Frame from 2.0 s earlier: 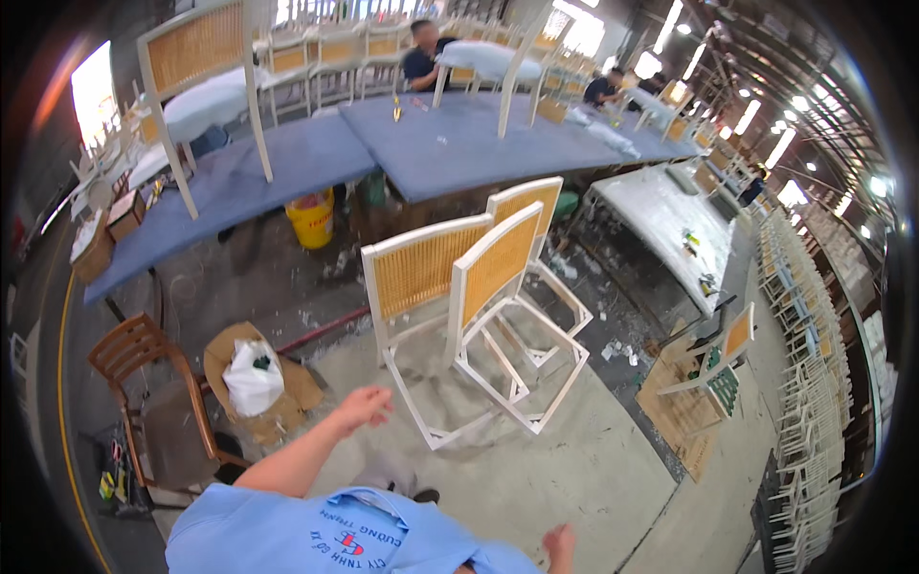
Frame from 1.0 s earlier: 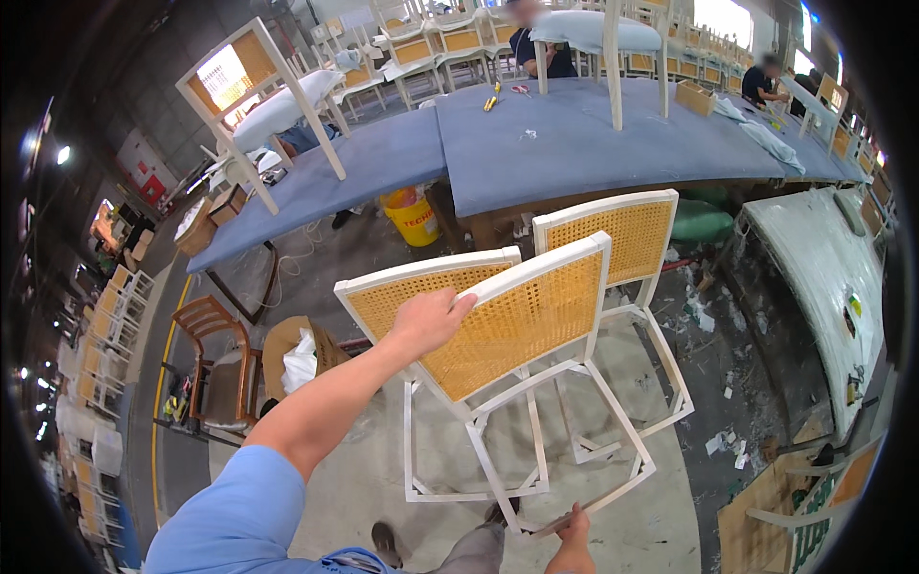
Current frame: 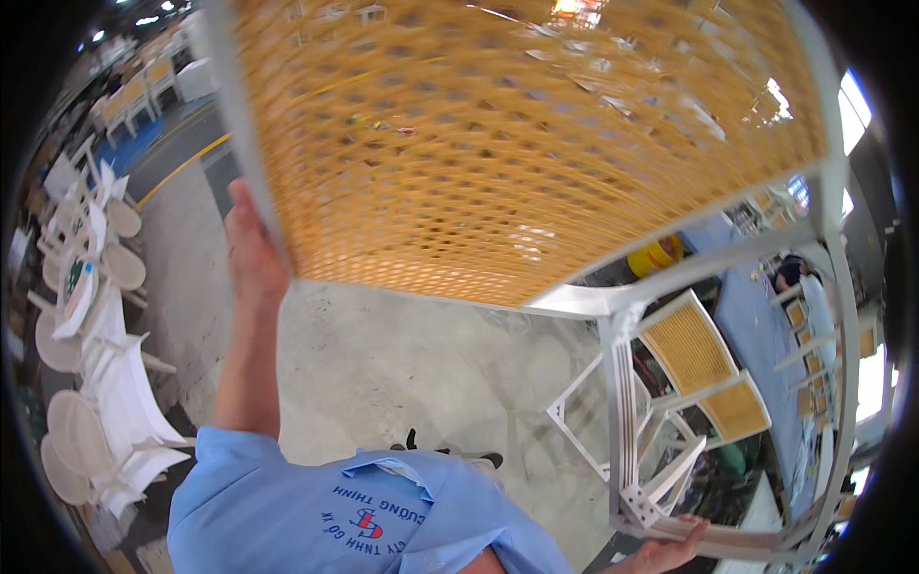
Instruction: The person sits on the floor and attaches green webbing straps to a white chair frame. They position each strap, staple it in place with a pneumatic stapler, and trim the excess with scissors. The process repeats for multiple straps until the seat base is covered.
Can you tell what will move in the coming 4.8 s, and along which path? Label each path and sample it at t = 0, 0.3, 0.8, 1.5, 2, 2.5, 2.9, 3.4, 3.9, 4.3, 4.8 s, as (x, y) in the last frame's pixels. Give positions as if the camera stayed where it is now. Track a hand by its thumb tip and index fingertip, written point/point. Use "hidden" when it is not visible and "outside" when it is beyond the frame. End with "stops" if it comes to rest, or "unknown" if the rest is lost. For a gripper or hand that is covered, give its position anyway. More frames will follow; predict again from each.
white chair frame with cane back: (632, 258) (350, 213) (289, 263) (286, 270) (289, 277) stops
left hand: (230, 194)/(266, 166) (127, 342)/(147, 329) (176, 359)/(190, 366) (239, 294)/(224, 301) (465, 338)/(457, 338) (470, 305)/(460, 308) (438, 259)/(437, 264) (416, 239)/(414, 246) (428, 257)/(427, 263) (456, 273)/(456, 278) (460, 279)/(461, 284)
right hand: (706, 523)/(697, 522) (613, 356)/(626, 352) (404, 236)/(413, 234) (381, 248)/(384, 242) (449, 234)/(436, 237) (478, 215)/(474, 225) (446, 193)/(441, 204) (398, 193)/(395, 203) (407, 225)/(409, 232) (414, 224)/(415, 233) (411, 183)/(411, 192)

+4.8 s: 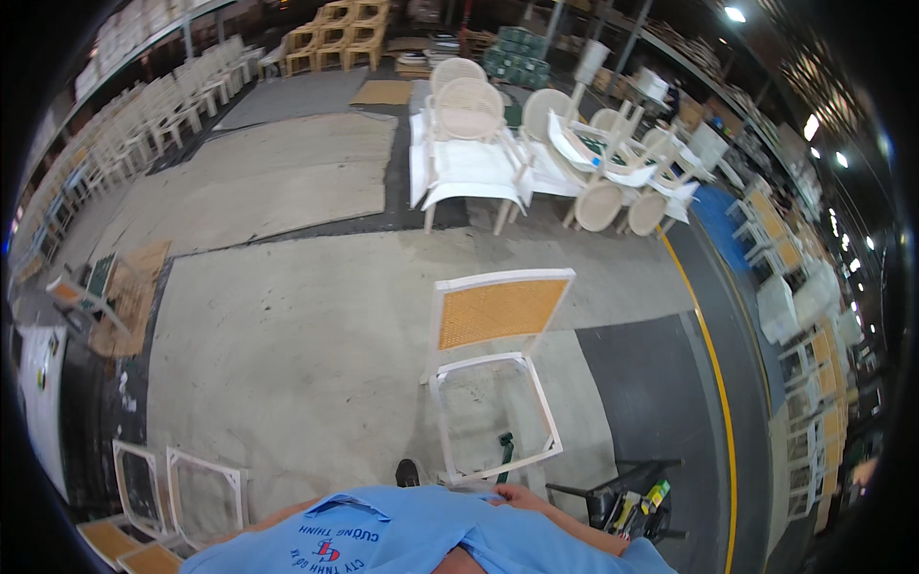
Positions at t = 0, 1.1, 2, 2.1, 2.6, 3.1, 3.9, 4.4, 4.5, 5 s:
white chair frame with cane back: (488, 362) (488, 362) (477, 365) (477, 362) (472, 360) (474, 361) (484, 384) stops
green webbing strap: (505, 456) (505, 456) (510, 449) (511, 446) (497, 500) (547, 472) (523, 455) (507, 476) (515, 478) (522, 477)
left hand: (356, 490)/(355, 490) (424, 506)/(420, 508) (499, 473)/(491, 472) (501, 472)/(493, 470) (496, 467)/(486, 471) (500, 474)/(492, 463) (530, 449)/(535, 446) (505, 470)/(508, 465) (516, 481)/(518, 474) (525, 492)/(527, 485)
right hand: (487, 506)/(480, 504) (526, 493)/(535, 500) (494, 465)/(500, 459) (495, 458)/(502, 452) (484, 500)/(479, 500) (556, 470)/(551, 463) (526, 482)/(521, 469) (527, 476)/(518, 468) (530, 466)/(518, 463) (528, 468)/(524, 470)

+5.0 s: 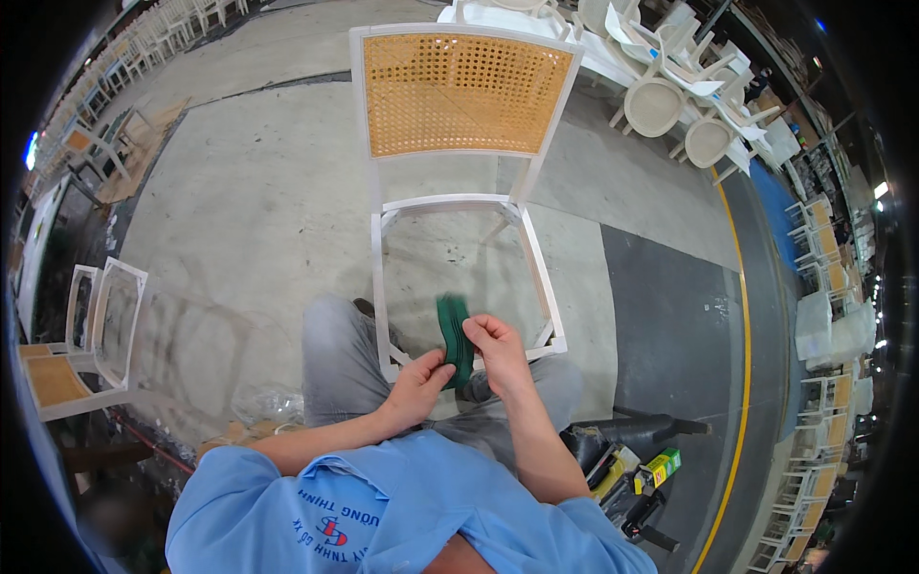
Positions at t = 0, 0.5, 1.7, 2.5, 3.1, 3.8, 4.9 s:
green webbing strap: (455, 342) (439, 353) (429, 319) (424, 295) (412, 310) (417, 300) (425, 299)
yellow pneumatic stapler: (615, 472) (615, 472) (615, 472) (615, 472) (615, 472) (625, 469) (421, 223)
left hand: (452, 371)/(461, 360) (435, 324)/(438, 329) (417, 274)/(411, 268) (400, 223)/(386, 235) (382, 224)/(377, 247) (392, 211)/(384, 233) (401, 221)/(381, 244)
right hand: (467, 322)/(461, 325) (458, 323)/(456, 319) (431, 267)/(431, 265) (406, 217)/(410, 217) (484, 282)/(485, 280) (612, 475)/(624, 469) (406, 214)/(412, 219)

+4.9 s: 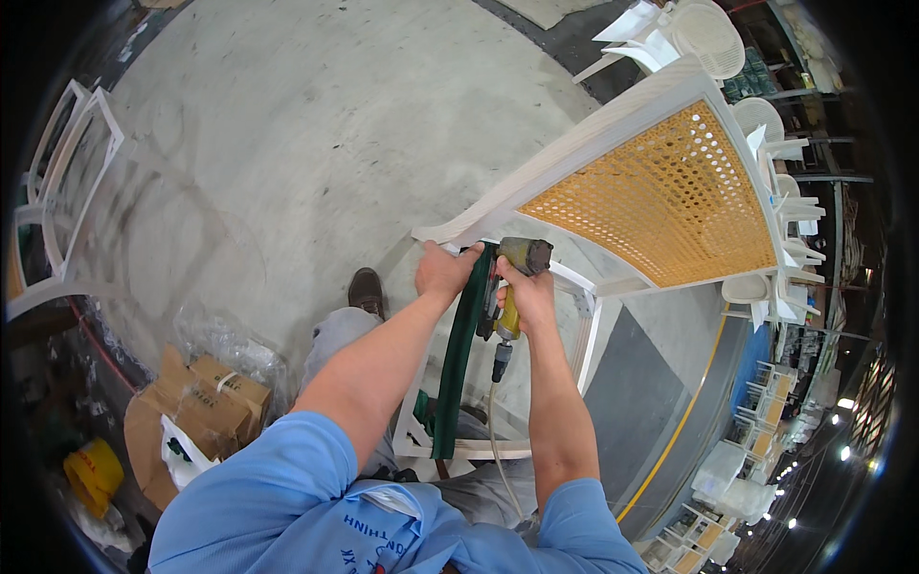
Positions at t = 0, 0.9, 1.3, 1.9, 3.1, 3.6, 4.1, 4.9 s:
green webbing strap: (459, 352) (458, 355) (459, 355) (473, 344) (473, 344) (486, 342) (466, 322) (456, 303)
yellow pneumatic stapler: (513, 284) (501, 280) (506, 284) (572, 359) (532, 548) stops
left hand: (480, 248)/(438, 250) (474, 253)/(446, 250) (475, 254)/(446, 251) (464, 241)/(433, 240) (480, 375)/(472, 349) (480, 391)/(476, 397) (434, 429)/(428, 429) (453, 400)/(459, 413)
right hand: (500, 258)/(500, 263) (488, 256)/(490, 263) (493, 260)/(493, 265) (569, 331)/(566, 329) (544, 551)/(546, 551) (540, 463)/(541, 450) (429, 404)/(430, 408) (426, 378)/(430, 387)

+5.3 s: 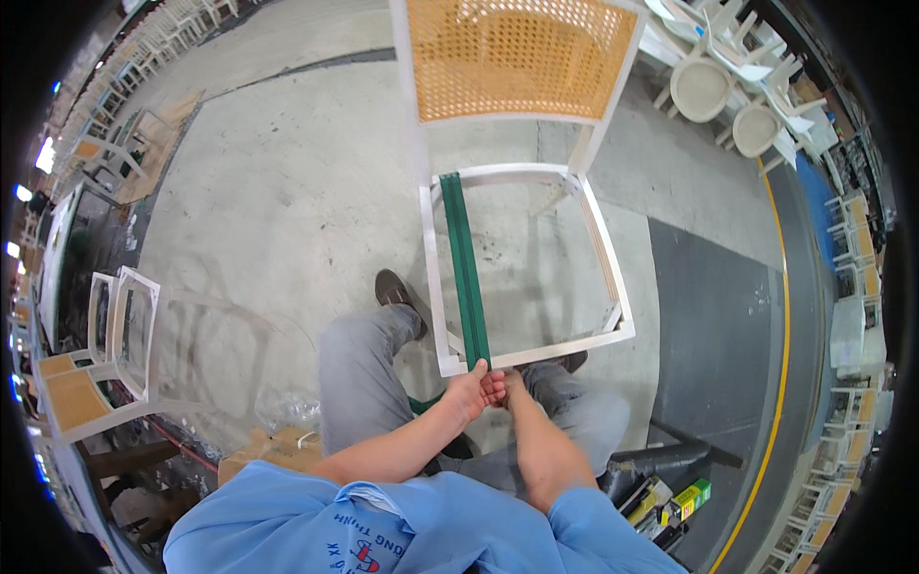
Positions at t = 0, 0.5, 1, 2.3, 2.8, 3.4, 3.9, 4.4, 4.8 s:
green webbing strap: (467, 280) (466, 270) (456, 285) (445, 296) (446, 266) (449, 265) (483, 272) (494, 271) (495, 268)
yellow pneumatic stapler: (649, 502) (649, 502) (649, 502) (649, 502) (649, 502) (646, 498) (566, 414) (516, 384) (510, 384)
left hand: (483, 357)/(494, 367) (485, 348)/(498, 365) (410, 351)/(414, 355) (463, 345)/(454, 355) (457, 338)/(449, 340) (461, 343)/(457, 342) (479, 329)/(480, 338) (479, 325)/(486, 327) (481, 326)/(488, 330)
right hand: (492, 366)/(483, 380) (480, 346)/(470, 350) (469, 342)/(464, 344) (463, 307)/(452, 317) (615, 430)/(608, 430) (640, 508)/(654, 498) (547, 407)/(557, 398) (493, 377)/(506, 382) (485, 379)/(500, 385)

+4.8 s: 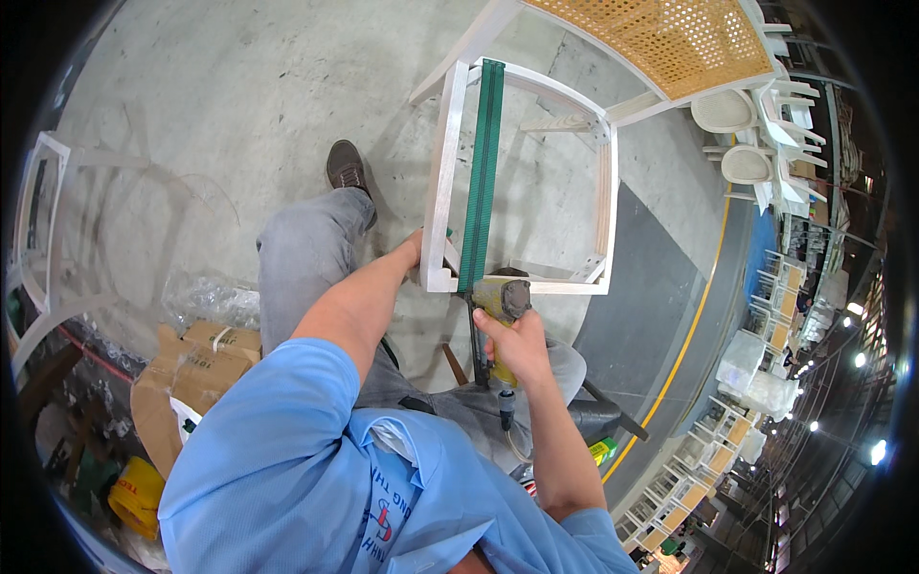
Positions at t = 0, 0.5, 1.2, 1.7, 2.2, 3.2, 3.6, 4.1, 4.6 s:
green webbing strap: (482, 179) (479, 182) (462, 180) (481, 211) (481, 189) (479, 187) (477, 188) (484, 206) (486, 198)
yellow pneumatic stapler: (497, 324) (529, 348) (577, 419) (570, 408) (521, 340) (497, 342) (649, 454) (586, 471) (575, 472)
left hand: (451, 238)/(455, 243) (448, 239)/(450, 245) (452, 300)/(432, 265) (457, 315)/(448, 320) (471, 236)/(479, 247) (473, 236)/(481, 245) (456, 295)/(457, 273) (429, 311)/(444, 274) (454, 303)/(439, 286)
right hand: (478, 317)/(486, 322) (512, 331)/(511, 332) (547, 384)/(546, 378) (539, 367)/(537, 363) (493, 305)/(498, 310) (479, 308)/(483, 311) (629, 416)/(621, 411) (572, 437)/(558, 436) (511, 482)/(529, 483)

